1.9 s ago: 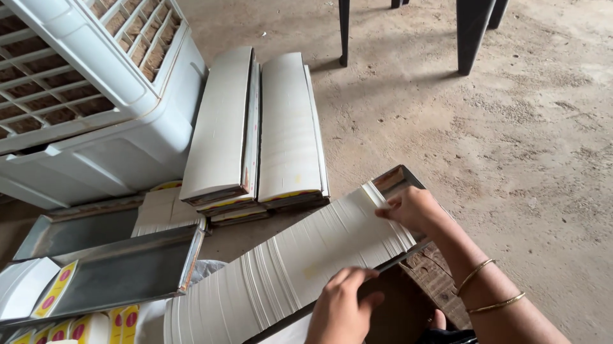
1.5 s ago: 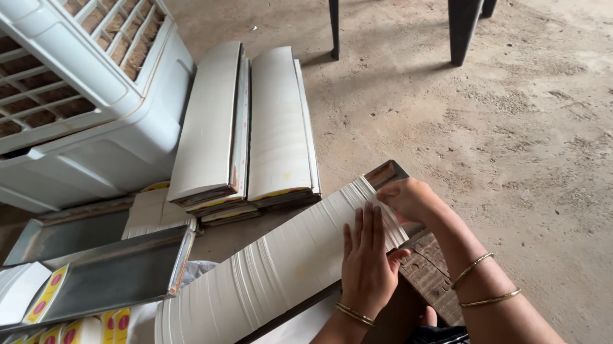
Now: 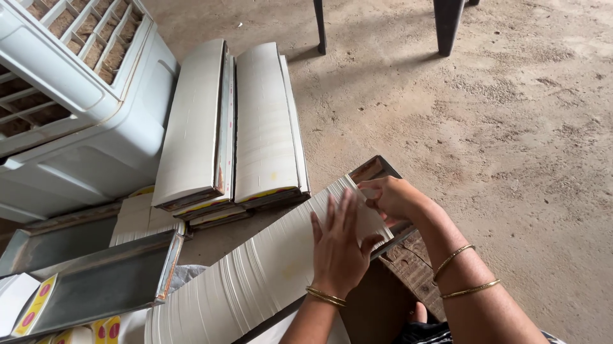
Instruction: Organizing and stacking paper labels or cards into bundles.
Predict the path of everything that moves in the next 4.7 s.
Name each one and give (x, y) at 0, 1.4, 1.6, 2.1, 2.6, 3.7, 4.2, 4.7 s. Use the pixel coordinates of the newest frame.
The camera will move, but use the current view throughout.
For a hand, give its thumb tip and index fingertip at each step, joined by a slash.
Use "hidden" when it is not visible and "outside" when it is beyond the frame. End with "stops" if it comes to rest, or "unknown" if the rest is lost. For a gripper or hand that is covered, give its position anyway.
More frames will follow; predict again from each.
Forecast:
left hand: (385, 238)/(354, 193) (352, 218)/(329, 184) (355, 225)/(332, 195) (384, 249)/(356, 201) (388, 239)/(347, 189) outside outside outside
right hand: (366, 202)/(358, 184) (379, 217)/(359, 186) (370, 214)/(359, 184) (376, 212)/(361, 185) (371, 207)/(363, 188) unknown

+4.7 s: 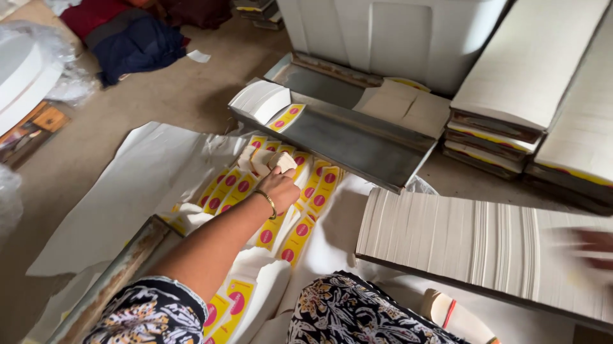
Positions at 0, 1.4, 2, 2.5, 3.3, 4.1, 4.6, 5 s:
thin stack of yellow Nescafe labels: (296, 241) (272, 221) (276, 215) (328, 304) outside outside outside outside
left hand: (286, 198)/(283, 200) (255, 196)/(259, 179) (253, 190)/(258, 179) (273, 330)/(259, 274) outside outside outside outside
right hand: (512, 291)/(491, 258) (266, 205)/(278, 205) (270, 217)/(275, 213) (336, 312)/(337, 299) outside outside outside outside

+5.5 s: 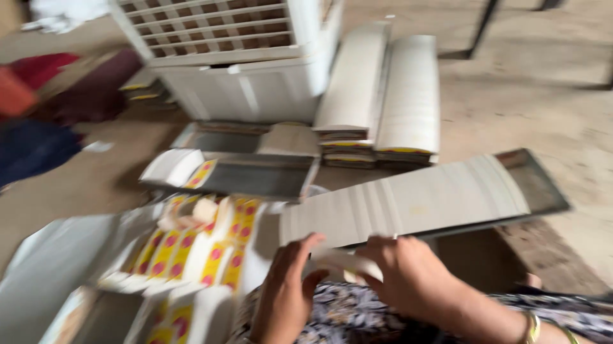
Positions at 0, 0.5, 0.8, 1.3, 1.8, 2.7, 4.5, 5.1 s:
banded bundle of small cream cards: (197, 211) (197, 211) (197, 211) (197, 211) (197, 211) (197, 211) (215, 204) (197, 216)
thin stack of yellow Nescafe labels: (347, 265) (514, 180) (507, 176) (508, 177) (512, 176) (507, 179) hidden hidden
left hand: (315, 278)/(321, 245) (348, 269)/(348, 248) (350, 273)/(350, 258) (437, 218)/(438, 202) (537, 198)/(506, 150) (523, 206)/(507, 165) (211, 216)/(212, 194) (187, 224)/(193, 206)
right hand: (362, 275)/(357, 253) (521, 176)/(525, 173) (502, 177)/(510, 168) (500, 164)/(504, 166) (507, 167)/(500, 164) (499, 172)/(497, 168) unknown

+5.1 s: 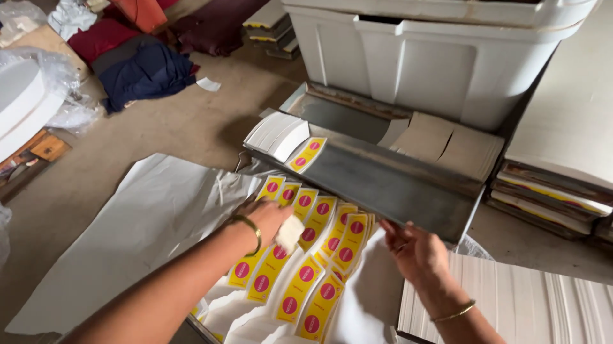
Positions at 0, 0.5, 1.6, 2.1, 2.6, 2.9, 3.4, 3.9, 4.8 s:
banded bundle of small cream cards: (288, 232) (271, 245) (235, 236) stops
thick stack of yellow Nescafe labels: (311, 215) (311, 215) (309, 193) (309, 196) (311, 196) (307, 200) (299, 199) (304, 195) (310, 186)
left hand: (275, 240)/(287, 218) (262, 249)/(273, 209) (277, 184)/(302, 160) (297, 193)/(305, 165) (305, 181)/(307, 168) (298, 183)/(301, 176) (289, 194)/(296, 179) (291, 196)/(298, 175) (240, 259)/(230, 256)
right hand: (407, 225)/(398, 221) (361, 223)/(371, 213) (303, 185)/(308, 181) (308, 189)/(312, 185) (310, 188)/(314, 186) (310, 197)/(331, 173) (303, 198)/(330, 166) (290, 201)/(296, 183) (314, 183)/(317, 181)

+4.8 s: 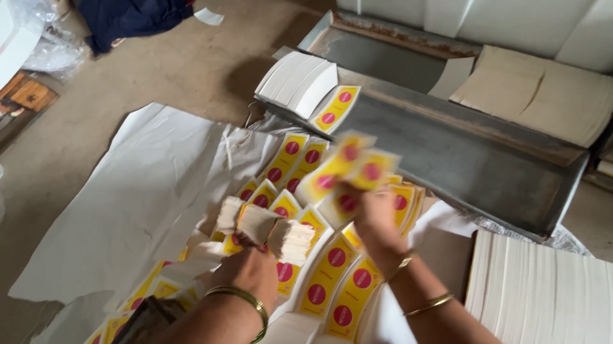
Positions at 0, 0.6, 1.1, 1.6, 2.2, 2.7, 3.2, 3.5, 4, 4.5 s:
thick stack of yellow Nescafe labels: (347, 176) outside hidden hidden hidden outside hidden outside outside outside
left hand: (264, 273)/(250, 265) outside/(402, 286) unknown
right hand: (356, 175)/(359, 172) outside unknown

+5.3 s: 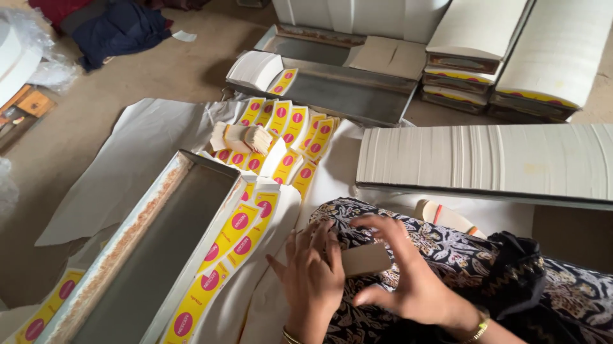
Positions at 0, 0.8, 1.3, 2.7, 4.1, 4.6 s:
thick stack of yellow Nescafe labels: (362, 260) (336, 250) (332, 255) (340, 257) outside outside
left hand: (334, 236)/(324, 216) (294, 262)/(292, 230) (277, 281)/(294, 236) (337, 267)/(329, 238) (502, 214)/(493, 203) outside
right hand: (370, 267)/(359, 217) (346, 264)/(339, 228) (347, 269)/(336, 231) (341, 274)/(362, 239) outside outside

